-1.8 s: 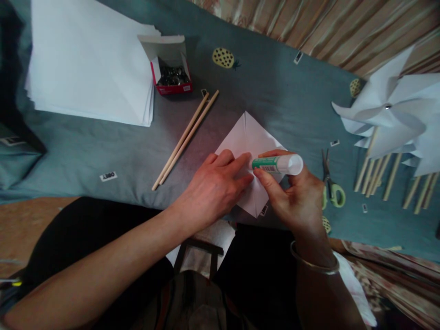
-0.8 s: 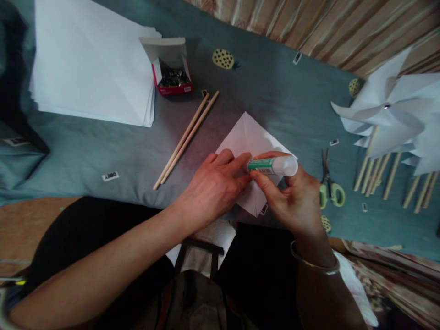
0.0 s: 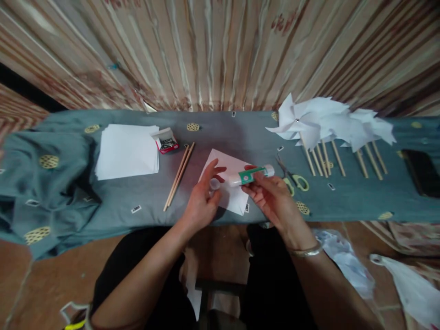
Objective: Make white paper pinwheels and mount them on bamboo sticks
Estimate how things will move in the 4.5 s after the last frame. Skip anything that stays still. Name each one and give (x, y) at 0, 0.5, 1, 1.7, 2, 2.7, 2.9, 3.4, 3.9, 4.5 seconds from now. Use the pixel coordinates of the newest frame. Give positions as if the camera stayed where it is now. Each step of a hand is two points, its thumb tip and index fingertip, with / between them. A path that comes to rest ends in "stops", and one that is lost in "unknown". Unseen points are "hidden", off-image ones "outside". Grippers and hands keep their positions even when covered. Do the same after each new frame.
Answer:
green and white glue tube: (250, 175) (243, 188) (232, 189) (152, 183) stops
translucent white glue cap: (214, 183) (223, 196) (213, 197) (154, 196) (132, 196) stops
left hand: (216, 193)/(219, 159) (227, 201)/(224, 168) (221, 202)/(225, 186) (149, 193)/(146, 177) (217, 218)/(221, 203) (224, 201)/(226, 198) (223, 199)/(224, 194) (224, 199)/(228, 191) stops
right hand: (255, 173)/(251, 172) (245, 192)/(245, 187) (226, 196)/(231, 190) (246, 202)/(238, 188) (246, 205)/(235, 193) (237, 198)/(234, 192) (232, 190)/(229, 193) (229, 186)/(230, 191) (229, 186)/(231, 190) (231, 189)/(226, 186)

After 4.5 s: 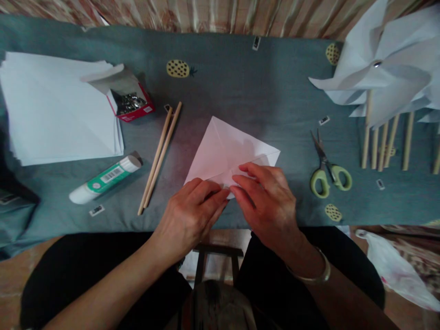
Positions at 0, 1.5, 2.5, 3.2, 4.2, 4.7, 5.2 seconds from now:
white pinwheel paper sheet: (230, 166) (230, 166) (219, 172) stops
left hand: (226, 203)/(231, 192) (224, 207)/(228, 195) (221, 220)/(230, 205) (220, 225)/(230, 209) stops
right hand: (237, 187)/(230, 182) (266, 152)/(259, 135) (267, 197)/(247, 190) (234, 194)/(233, 186) (231, 197)/(218, 192) (230, 198)/(217, 193) (229, 200)/(221, 190)

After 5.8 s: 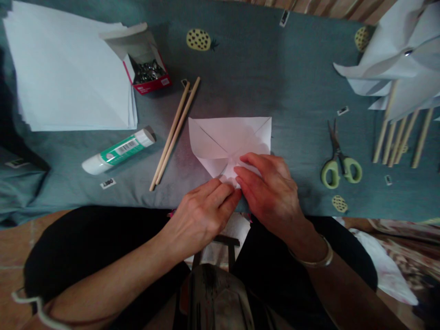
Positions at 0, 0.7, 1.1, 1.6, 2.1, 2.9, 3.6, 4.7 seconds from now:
white pinwheel paper sheet: (230, 158) (229, 157) (231, 160) (231, 154) (234, 163) (231, 173) (228, 171) (230, 168)
left hand: (236, 204)/(241, 195) (238, 200)/(237, 199) (235, 202)/(241, 193) (229, 198)/(237, 189) (218, 197)/(228, 182) (232, 217)/(243, 204) (231, 219)/(240, 206) (246, 223)/(262, 208)
right hand: (243, 180)/(234, 174) (238, 176)/(226, 163) (272, 165)/(248, 149) (262, 119)/(247, 108) (294, 162)/(286, 151) (274, 201)/(265, 183) (260, 194)/(247, 184) (262, 191)/(251, 193)

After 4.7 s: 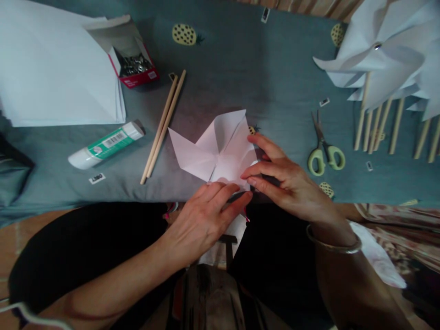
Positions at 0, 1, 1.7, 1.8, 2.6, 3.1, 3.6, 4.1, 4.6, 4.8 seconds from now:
left hand: (236, 211)/(251, 195) (222, 201)/(237, 183) (220, 206)/(234, 187) (220, 207)/(234, 187) (222, 205)/(232, 186) (223, 204)/(231, 185) (222, 203)/(231, 184) (226, 198)/(235, 182) (218, 193)/(230, 183) (201, 179)/(214, 175)
right hand: (251, 180)/(240, 182) (241, 172)/(237, 174) (233, 166)/(229, 170) (232, 166)/(228, 169) (233, 164)/(233, 169) (227, 163)/(220, 162) (233, 170)/(216, 163) (248, 161)/(223, 154) (237, 123)/(227, 103) (258, 135)/(253, 122)

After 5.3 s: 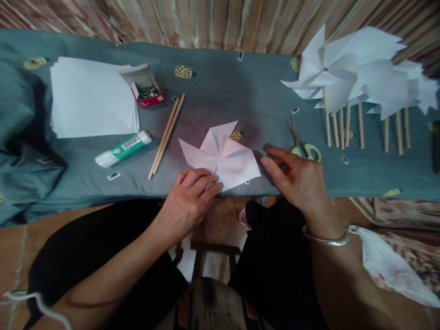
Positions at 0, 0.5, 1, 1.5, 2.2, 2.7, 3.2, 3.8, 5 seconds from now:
left hand: (216, 195)/(225, 187) (205, 188)/(215, 182) (219, 192)/(222, 182) (219, 192)/(223, 184) (217, 192)/(225, 173) (216, 189)/(224, 178) stops
right hand: (263, 161)/(265, 151) (249, 176)/(237, 170) (249, 182)/(234, 176) (248, 183)/(235, 180) (232, 168)/(228, 170) (227, 164)/(225, 162) (228, 170)/(223, 171) (227, 170)/(218, 167) (225, 168)/(219, 165)

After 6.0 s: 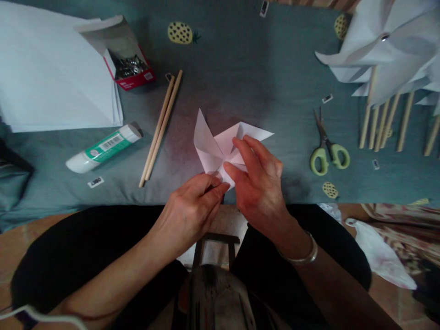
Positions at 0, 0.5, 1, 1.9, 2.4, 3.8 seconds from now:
left hand: (223, 199)/(231, 187) (219, 196)/(229, 189) (218, 197)/(230, 191) (212, 196)/(222, 190) (160, 159)/(179, 137) (169, 124)/(171, 94)
right hand: (233, 174)/(224, 169) (246, 176)/(227, 161) (245, 183)/(228, 160) (227, 175)/(214, 161) (227, 181)/(218, 165) (238, 178)/(222, 161)

